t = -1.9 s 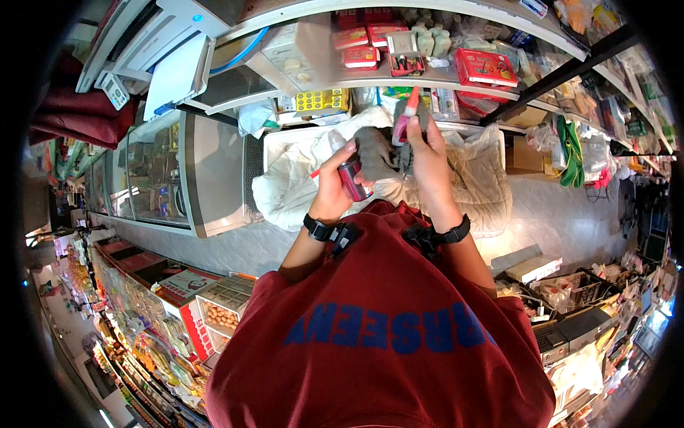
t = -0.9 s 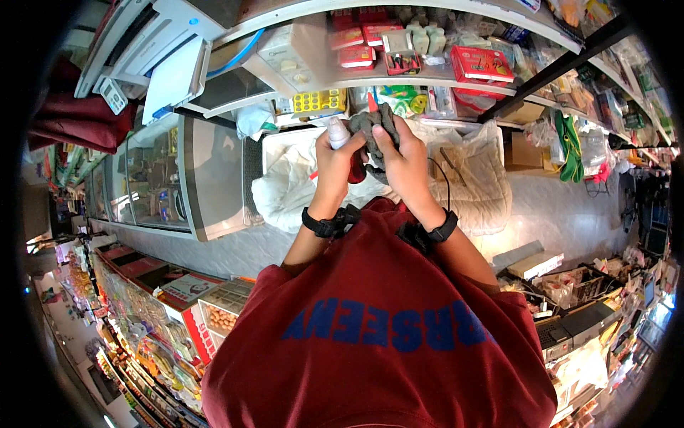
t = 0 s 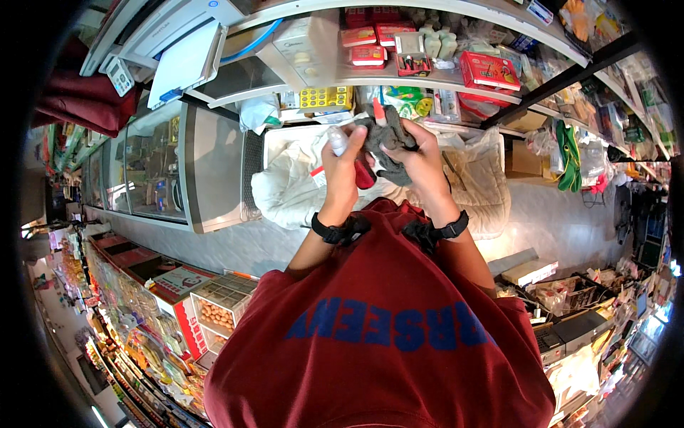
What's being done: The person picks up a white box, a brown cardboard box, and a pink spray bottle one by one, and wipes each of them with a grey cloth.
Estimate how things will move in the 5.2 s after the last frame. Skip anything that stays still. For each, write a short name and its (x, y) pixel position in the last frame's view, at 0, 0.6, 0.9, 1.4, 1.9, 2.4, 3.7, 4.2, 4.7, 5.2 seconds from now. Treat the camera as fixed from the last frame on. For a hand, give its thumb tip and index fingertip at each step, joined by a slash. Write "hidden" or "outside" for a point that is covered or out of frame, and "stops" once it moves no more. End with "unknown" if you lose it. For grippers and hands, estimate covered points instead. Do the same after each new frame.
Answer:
grey cloth: (389, 141) (393, 140) (396, 145) (393, 150) (392, 138) (402, 123) (402, 131) (405, 134) (402, 145) (408, 135)
white and pink bottle with red nozzle: (383, 126) (371, 135) (375, 138) (361, 134) (388, 170) (396, 156) (383, 140) (379, 135) (387, 159) (383, 138)
dark red bottle with clear cap: (355, 163) (354, 167) (358, 171) (346, 167) (357, 174) (367, 178) (354, 164) (346, 157) (357, 182) (356, 172)
left hand: (362, 129)/(359, 128) (376, 142)/(370, 136) (370, 142)/(369, 137) (348, 132)/(349, 131) (379, 161)/(376, 157) (401, 171)/(393, 154) (385, 158)/(379, 144) (382, 151)/(375, 140) (376, 165)/(381, 155) (382, 153)/(377, 141)
right hand: (386, 147)/(388, 123) (391, 152)/(394, 129) (389, 151)/(399, 140) (403, 153)/(408, 133) (407, 160)/(402, 126) (412, 141)/(407, 119) (398, 140)/(402, 114) (400, 136)/(400, 110) (413, 160)/(397, 122) (402, 140)/(405, 115)

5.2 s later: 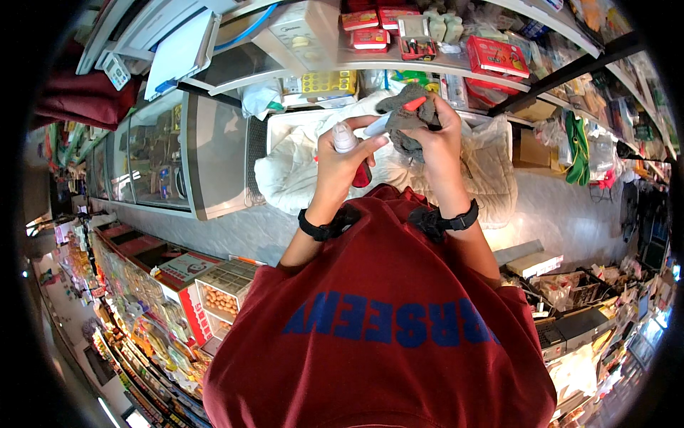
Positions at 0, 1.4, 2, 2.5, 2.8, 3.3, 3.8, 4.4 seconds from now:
grey cloth: (409, 120) (411, 129) (413, 126) (407, 129) (398, 134) (413, 132) (416, 131) (408, 142)
white and pink bottle with red nozzle: (383, 123) (393, 139) (385, 116) (387, 105) (376, 103) (376, 108) (376, 114) (376, 117)
dark red bottle with clear cap: (354, 158) (364, 174) (360, 163) (362, 154) (362, 154) (364, 159) (364, 165) (359, 166)
left hand: (381, 139)/(376, 126) (374, 136)/(383, 147) (373, 125)/(368, 132) (382, 124)/(378, 123) (379, 119)/(373, 120) (373, 116)/(372, 125) (372, 124)/(372, 134) (376, 132)/(370, 139)
right hand: (402, 125)/(406, 99) (415, 135)/(407, 101) (416, 118)/(413, 98) (398, 130)/(401, 115) (393, 134)/(397, 115) (410, 135)/(407, 119) (413, 135)/(413, 113) (412, 152)/(413, 129)

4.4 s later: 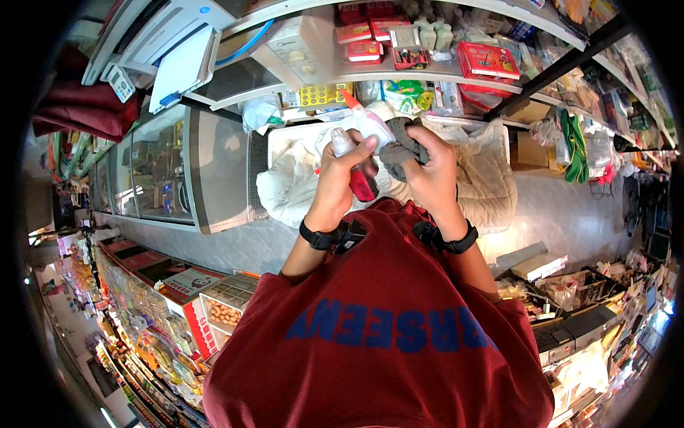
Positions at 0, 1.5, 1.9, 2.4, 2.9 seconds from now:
grey cloth: (402, 147) (405, 134) (408, 137) (423, 137) (451, 125)
white and pink bottle with red nozzle: (370, 124) (386, 126) (381, 117) (386, 102) outside
dark red bottle with clear cap: (356, 172) (338, 173) (364, 158) (378, 138) outside
left hand: (370, 139)/(365, 146) (360, 145)/(354, 140) (396, 126)/(389, 111) (396, 101)/(399, 90) outside
right hand: (406, 156)/(405, 134) (404, 140)/(407, 124) (409, 144)/(414, 131) (431, 136)/(434, 121) (453, 125)/(456, 112)

